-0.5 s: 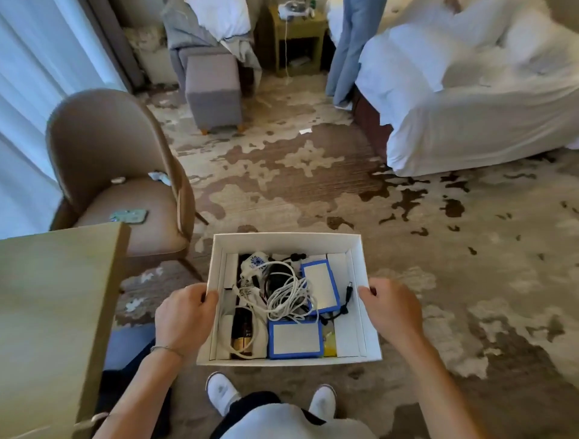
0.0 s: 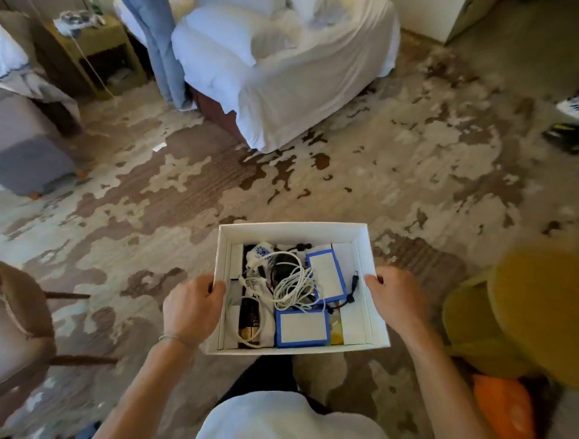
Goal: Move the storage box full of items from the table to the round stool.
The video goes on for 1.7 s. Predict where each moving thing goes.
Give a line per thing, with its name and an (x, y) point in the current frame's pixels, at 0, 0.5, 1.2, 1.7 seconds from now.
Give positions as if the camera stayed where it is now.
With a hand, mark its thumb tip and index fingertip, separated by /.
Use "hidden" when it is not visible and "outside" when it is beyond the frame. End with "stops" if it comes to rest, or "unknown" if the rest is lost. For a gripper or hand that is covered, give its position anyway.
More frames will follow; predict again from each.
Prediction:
white storage box full of cables and items: (295, 288) (433, 264) outside outside
left hand: (217, 281)/(208, 306) (366, 228)/(358, 242) (515, 225)/(507, 233) (564, 253)/(562, 259)
right hand: (367, 275)/(377, 295) (506, 286)/(512, 306) outside outside

